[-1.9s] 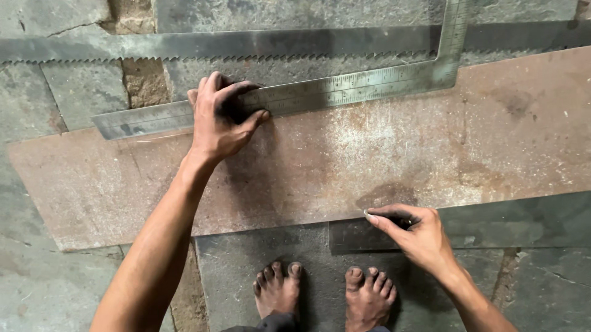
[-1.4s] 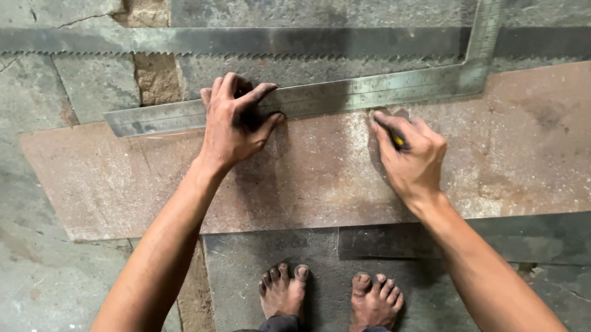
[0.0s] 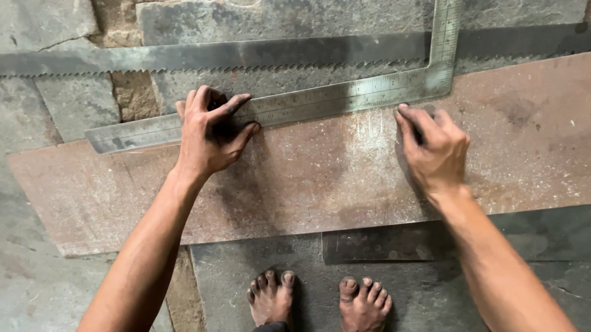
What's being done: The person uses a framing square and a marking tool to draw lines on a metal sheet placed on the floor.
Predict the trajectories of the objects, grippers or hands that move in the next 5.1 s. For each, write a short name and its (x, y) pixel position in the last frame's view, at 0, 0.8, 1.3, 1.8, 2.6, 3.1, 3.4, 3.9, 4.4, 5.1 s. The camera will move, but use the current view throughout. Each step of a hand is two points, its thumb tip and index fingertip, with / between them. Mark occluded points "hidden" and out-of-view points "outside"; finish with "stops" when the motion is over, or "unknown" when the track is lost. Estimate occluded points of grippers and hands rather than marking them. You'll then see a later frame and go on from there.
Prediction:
steel L-shaped framing square: (344, 98) (300, 215) (300, 198) (308, 199) (308, 207) (292, 208) (290, 204) (271, 207) stops
small yellow marking tool: (413, 127) (393, 199) (393, 184) (390, 183) (422, 194) (416, 175) (413, 164) (372, 178) (333, 191) (328, 184)
left hand: (254, 129)/(248, 97) (243, 240)/(229, 210) (243, 220)/(224, 199) (245, 221)/(226, 199) (282, 215)/(268, 178) (382, 181)/(381, 111) (386, 190)/(383, 111) (226, 230)/(200, 203) (214, 222)/(196, 200) (218, 219)/(197, 198)
right hand: (396, 115)/(400, 107) (367, 227)/(374, 196) (362, 209)/(367, 184) (363, 206)/(368, 181) (405, 201)/(404, 178) (406, 135)/(404, 99) (411, 171)/(405, 147) (346, 202)/(347, 181) (309, 216)/(313, 188) (310, 209)/(316, 183)

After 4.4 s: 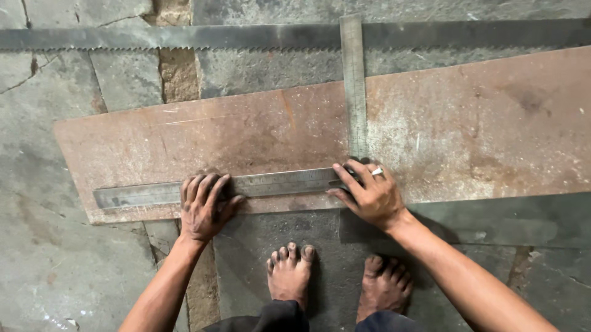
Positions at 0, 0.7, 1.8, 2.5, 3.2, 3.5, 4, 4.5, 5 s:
steel L-shaped framing square: (291, 182) (291, 186) (267, 188) (243, 194) (341, 178) (461, 112) (455, 108) (453, 109) (463, 123)
small yellow marking tool: (356, 170) (349, 165) (375, 127) (388, 144) (449, 120) (475, 110) (519, 93) (515, 93) (495, 100)
left hand: (239, 198)/(224, 174) (242, 197)/(224, 174) (353, 170)/(346, 100) (294, 156)/(315, 128) (247, 202)/(235, 171) (342, 142)/(328, 105) (340, 138)/(325, 109) (338, 140)/(322, 111) (345, 146)/(322, 110)
right hand: (331, 193)/(337, 165) (331, 188)/(339, 163) (378, 140)/(379, 119) (388, 158)/(385, 152) (389, 182)/(394, 153) (493, 119)/(508, 82) (490, 127)/(507, 96) (491, 124)/(509, 95) (484, 128)/(492, 95)

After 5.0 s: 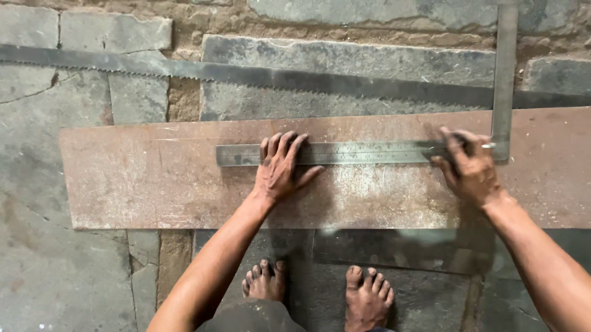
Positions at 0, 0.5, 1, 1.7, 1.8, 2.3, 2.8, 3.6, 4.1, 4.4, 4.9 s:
steel L-shaped framing square: (413, 152) (428, 139) (403, 150) (403, 150) (401, 148) (398, 162) (421, 155) (346, 223) (144, 313) outside outside
small yellow marking tool: (440, 137) hidden hidden (432, 140) (431, 138) (416, 143) hidden hidden (265, 260) (240, 296) (187, 315)
left hand: (320, 165)/(302, 133) (347, 149)/(295, 97) (333, 161)/(302, 118) (308, 168)/(292, 143) (309, 166)/(292, 142) (321, 169)/(293, 133) (340, 158)/(287, 107) (331, 220)/(319, 196) outside outside (248, 248)/(221, 233)
right hand: (433, 160)/(438, 133) (353, 136)/(356, 138) (411, 160)/(425, 135) (409, 169)/(428, 143) (410, 169)/(428, 143) (417, 156)/(412, 139) (357, 143)/(358, 146) (371, 212)/(361, 190) (256, 265)/(258, 256) (235, 307)/(227, 288) (455, 250)/(452, 236)

